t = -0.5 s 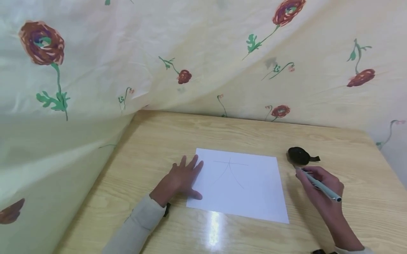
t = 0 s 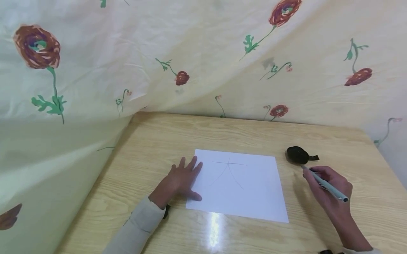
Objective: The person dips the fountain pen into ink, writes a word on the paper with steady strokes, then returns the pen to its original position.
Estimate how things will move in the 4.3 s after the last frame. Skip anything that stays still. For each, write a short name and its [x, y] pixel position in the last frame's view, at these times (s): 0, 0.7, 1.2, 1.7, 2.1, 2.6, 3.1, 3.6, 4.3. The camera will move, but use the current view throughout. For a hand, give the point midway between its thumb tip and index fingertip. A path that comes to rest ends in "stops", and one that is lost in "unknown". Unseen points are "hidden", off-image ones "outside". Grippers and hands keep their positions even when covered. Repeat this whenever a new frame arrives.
grey pen: [325, 183] [326, 177] [325, 173] [325, 170] [322, 171] [319, 175] [312, 175] [314, 178] [312, 179]
right hand: [313, 171] [319, 167] [322, 164] [324, 161] [322, 164] [323, 169] [325, 166] [323, 167] [318, 176]

